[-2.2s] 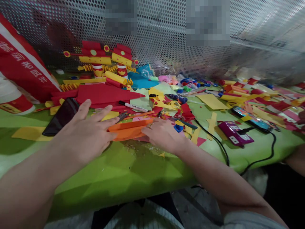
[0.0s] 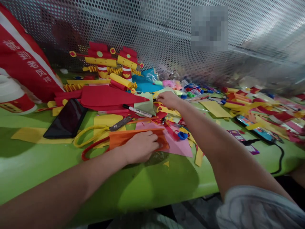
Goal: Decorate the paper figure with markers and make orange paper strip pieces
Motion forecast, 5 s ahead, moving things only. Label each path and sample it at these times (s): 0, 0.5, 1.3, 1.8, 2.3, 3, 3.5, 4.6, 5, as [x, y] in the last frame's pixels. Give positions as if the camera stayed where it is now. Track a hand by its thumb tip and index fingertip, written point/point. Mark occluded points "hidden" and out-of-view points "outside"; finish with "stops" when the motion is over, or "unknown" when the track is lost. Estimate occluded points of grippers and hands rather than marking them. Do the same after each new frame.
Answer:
folded orange paper sheet: [136, 138] [136, 136] [131, 140] stops
yellow and black utility knife: hidden [157, 94] [181, 79] [178, 136] [177, 145] [177, 148] [177, 150] [173, 152] [171, 151]
left hand: [152, 151]/[158, 148] [156, 150]/[164, 149] [144, 155]/[160, 152] [146, 153]/[160, 152] [146, 151]/[159, 149] stops
right hand: [159, 101]/[157, 103] [160, 97]/[157, 93] [184, 70]/[177, 77] [178, 141]/[173, 133] [186, 147]/[176, 141] [183, 151]/[173, 145] [181, 153]/[171, 147] [179, 155]/[168, 149] [178, 154]/[168, 147]

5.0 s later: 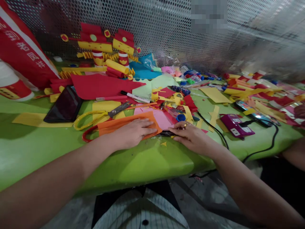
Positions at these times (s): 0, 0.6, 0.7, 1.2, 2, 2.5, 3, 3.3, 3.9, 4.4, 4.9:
yellow and black utility knife: [168, 134] [165, 126] [165, 127] [165, 126] [163, 128] [162, 128] [160, 130] [159, 131] [157, 131] [155, 132] [153, 133]
left hand: [143, 134]/[156, 131] [147, 127]/[154, 125] [147, 128]/[152, 127] [143, 130]/[151, 126] [141, 131]/[148, 128] stops
right hand: [174, 136]/[165, 130] [170, 129]/[162, 124] [169, 129]/[162, 124] [170, 127]/[161, 123] [169, 129]/[160, 126] [170, 129]/[159, 127] [167, 132]/[157, 129] [167, 132]/[157, 128] [164, 133]/[156, 128] [162, 133]/[154, 130] [160, 134]/[152, 131]

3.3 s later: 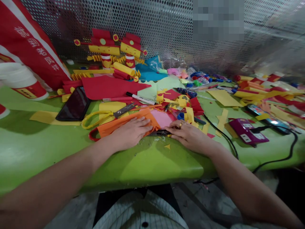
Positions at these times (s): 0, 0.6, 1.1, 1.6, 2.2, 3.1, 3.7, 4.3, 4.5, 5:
folded orange paper sheet: [129, 122] [129, 121] [129, 121] [129, 121] [135, 114] [137, 113] stops
yellow and black utility knife: [163, 132] [160, 132] [159, 134] [157, 134] [161, 125] [159, 124] [159, 124] [156, 126] [155, 126] [154, 128]
left hand: [145, 132]/[152, 128] [146, 132]/[152, 127] [146, 131]/[152, 127] [144, 132]/[152, 128] [150, 120]/[156, 118] [134, 128]/[148, 122] stops
right hand: [172, 134]/[161, 130] [168, 135]/[160, 130] [166, 135]/[158, 131] [164, 136]/[156, 132] [168, 129]/[160, 124] [164, 126]/[157, 121] [166, 127]/[158, 122] [162, 128]/[155, 124] [161, 129]/[153, 125] [159, 130]/[153, 126]

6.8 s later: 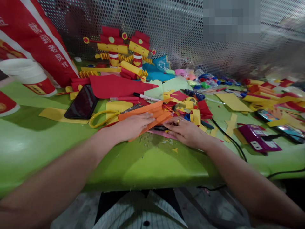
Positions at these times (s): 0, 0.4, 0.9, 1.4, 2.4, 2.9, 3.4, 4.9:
folded orange paper sheet: [145, 114] [130, 111] [143, 110] [146, 111] [145, 113] stops
yellow and black utility knife: [161, 128] [160, 127] [165, 121] [163, 122] [155, 125] [154, 125] [153, 126] [150, 131]
left hand: [144, 126]/[154, 122] [127, 125]/[142, 125] [139, 120]/[150, 114] [144, 121]/[154, 113] [129, 130]/[142, 129] [133, 135]/[142, 127] [128, 132]/[142, 128] [127, 131]/[143, 126]
right hand: [168, 132]/[160, 127] [169, 131]/[160, 125] [174, 125]/[166, 120] [169, 126]/[162, 121] [159, 127]/[152, 122] [160, 126]/[152, 122] [161, 128]/[153, 124] [157, 132]/[150, 128]

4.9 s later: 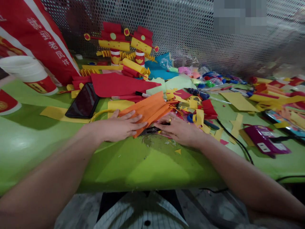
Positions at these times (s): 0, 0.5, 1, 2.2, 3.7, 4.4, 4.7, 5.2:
folded orange paper sheet: [146, 111] [146, 111] [146, 111] [148, 109] [148, 117] [149, 116] [149, 116] [156, 126]
yellow and black utility knife: [152, 130] [150, 132] [150, 132] [158, 139] [158, 139] [159, 139] [159, 138] [163, 137]
narrow orange paper strip: hidden hidden hidden hidden [165, 104] [113, 94] stops
left hand: [129, 131]/[145, 125] [129, 131]/[145, 125] [129, 130]/[145, 126] [142, 120]/[141, 125] [137, 105]/[138, 106] [140, 111]/[133, 108] [132, 111]/[132, 115] [140, 119]/[145, 120]
right hand: [160, 132]/[152, 128] [160, 132]/[150, 128] [159, 134]/[149, 129] [160, 125]/[154, 122] [190, 100]/[187, 107] [164, 137]/[156, 130] [165, 134]/[158, 125] [177, 113]/[174, 107]

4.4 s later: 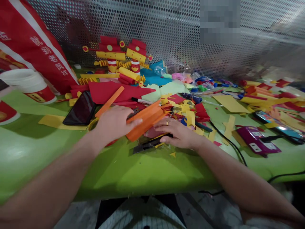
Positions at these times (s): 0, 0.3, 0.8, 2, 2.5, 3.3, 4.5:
folded orange paper sheet: [145, 121] [145, 121] [152, 131] [151, 136] [147, 123] [136, 98] [138, 122]
left hand: [136, 117]/[130, 114] [129, 117]/[129, 121] [136, 124]/[141, 125] [145, 131]/[139, 133] [141, 119]/[131, 125] [144, 111]/[141, 108] [147, 133]/[147, 132]
right hand: [159, 141]/[152, 134] [160, 138]/[154, 129] [171, 118]/[168, 112] [165, 121]/[165, 117] [167, 116]/[165, 112] [162, 119]/[156, 111] [165, 128]/[163, 114]

